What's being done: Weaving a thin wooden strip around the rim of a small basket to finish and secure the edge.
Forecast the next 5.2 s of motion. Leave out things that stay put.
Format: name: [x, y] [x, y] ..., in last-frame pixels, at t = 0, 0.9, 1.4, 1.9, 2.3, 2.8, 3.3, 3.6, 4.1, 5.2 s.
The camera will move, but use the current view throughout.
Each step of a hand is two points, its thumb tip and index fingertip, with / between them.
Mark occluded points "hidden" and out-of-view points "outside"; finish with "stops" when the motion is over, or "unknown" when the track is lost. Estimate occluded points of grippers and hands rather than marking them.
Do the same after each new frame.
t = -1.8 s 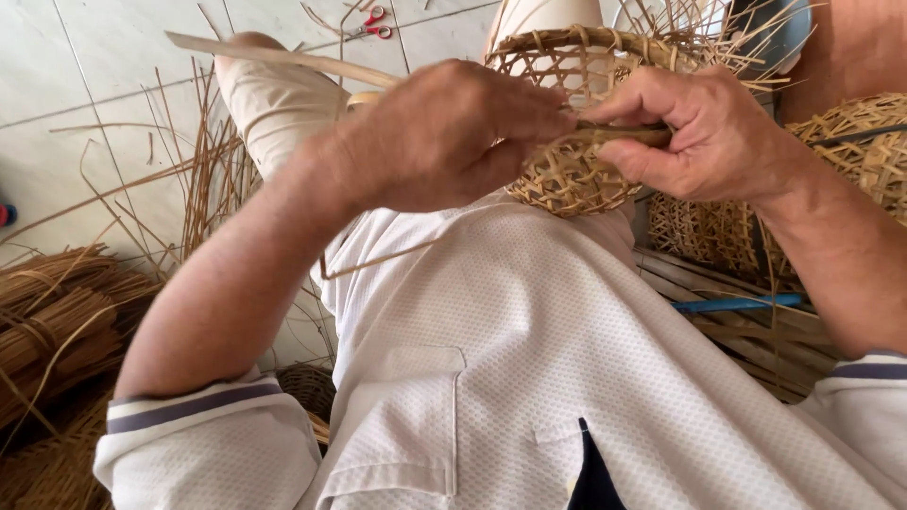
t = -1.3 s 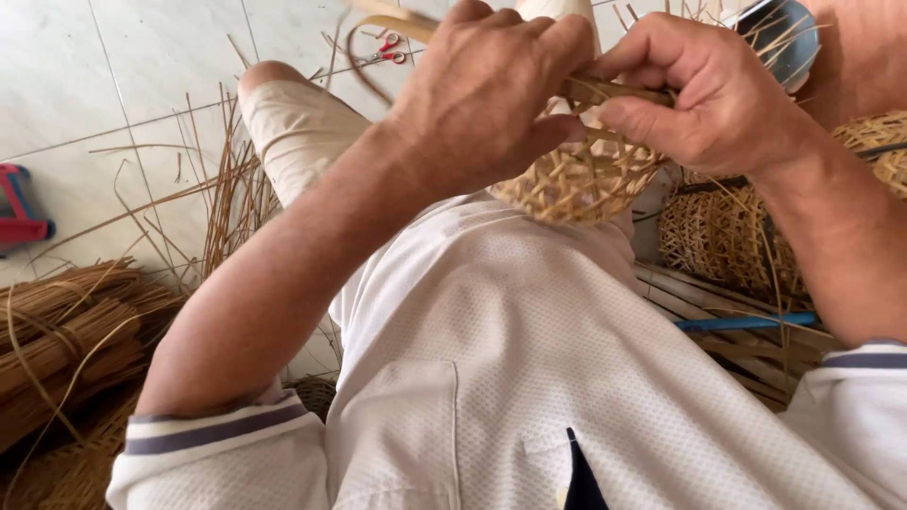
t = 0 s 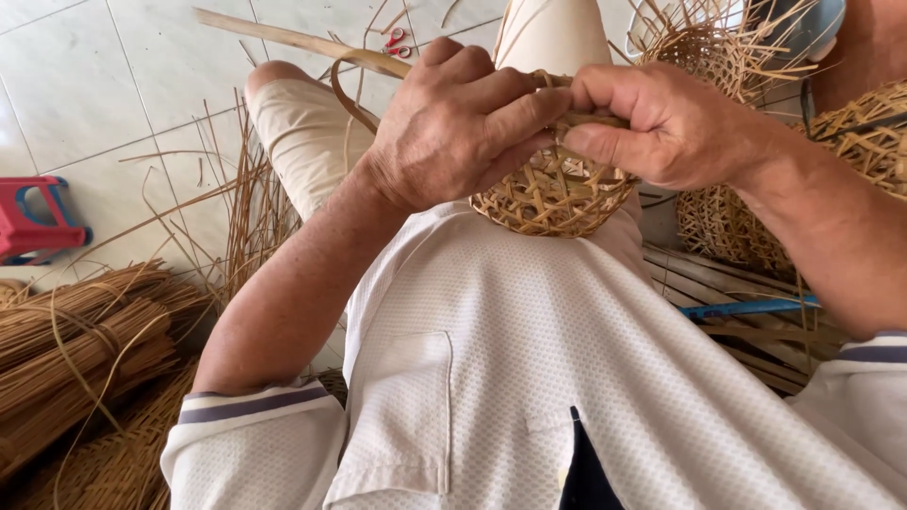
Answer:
small woven basket: [553, 163] [558, 165] [559, 144] [520, 108] [535, 111] [545, 113] [528, 100] [529, 110] [527, 114] [542, 111]
wide bamboo rim strips: [361, 61] [361, 64] [356, 79] [320, 79] [334, 157] [339, 159] [320, 126] [339, 87] [345, 80] [361, 78]
thin binding strip: [349, 142] [360, 99] [371, 121] [385, 113] [397, 106] [389, 114] [383, 78] [379, 58] [354, 140] [349, 157]
left hand: [560, 136]/[566, 88] [572, 109]/[540, 109] [542, 99]/[511, 104] [540, 137]/[507, 143] [537, 219]/[507, 216] [546, 226]/[514, 221] [537, 172]/[500, 170] [534, 130]/[493, 136] [521, 127]/[496, 138] [562, 127]/[523, 137]
right hand: [577, 151]/[562, 140] [572, 144]/[575, 146] [612, 153]/[603, 54] [575, 168]/[574, 66] [723, 213]/[737, 73] outside/[887, 81] [683, 120]/[670, 66] [587, 139]/[570, 131] [569, 136]/[583, 160] [591, 153]/[572, 166]

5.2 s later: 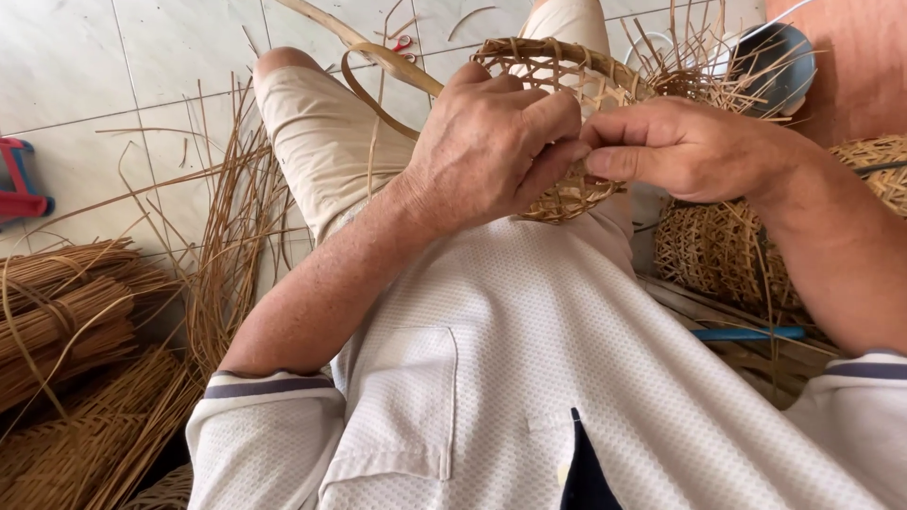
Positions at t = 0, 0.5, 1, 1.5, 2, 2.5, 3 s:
small woven basket: [564, 120] [568, 115] [573, 105] [565, 122] [562, 133] [554, 143] [544, 143]
wide bamboo rim strips: [397, 67] [397, 78] [405, 86] [408, 53] [410, 44] [398, 53] [371, 65]
thin binding strip: [374, 142] [363, 143] [383, 117] [394, 119] [578, 140] [567, 136] [560, 129]
left hand: [586, 136]/[549, 141] [566, 175]/[562, 162] [566, 178]/[559, 169] [589, 139]/[547, 140] [590, 94]/[546, 110] [579, 97]/[537, 101] [550, 99]/[525, 111]
right hand: [602, 166]/[581, 177] [599, 195]/[570, 179] [592, 208]/[576, 191] [598, 154]/[576, 168] [591, 139]/[548, 146] [579, 141]/[546, 141] [572, 158]/[597, 167]

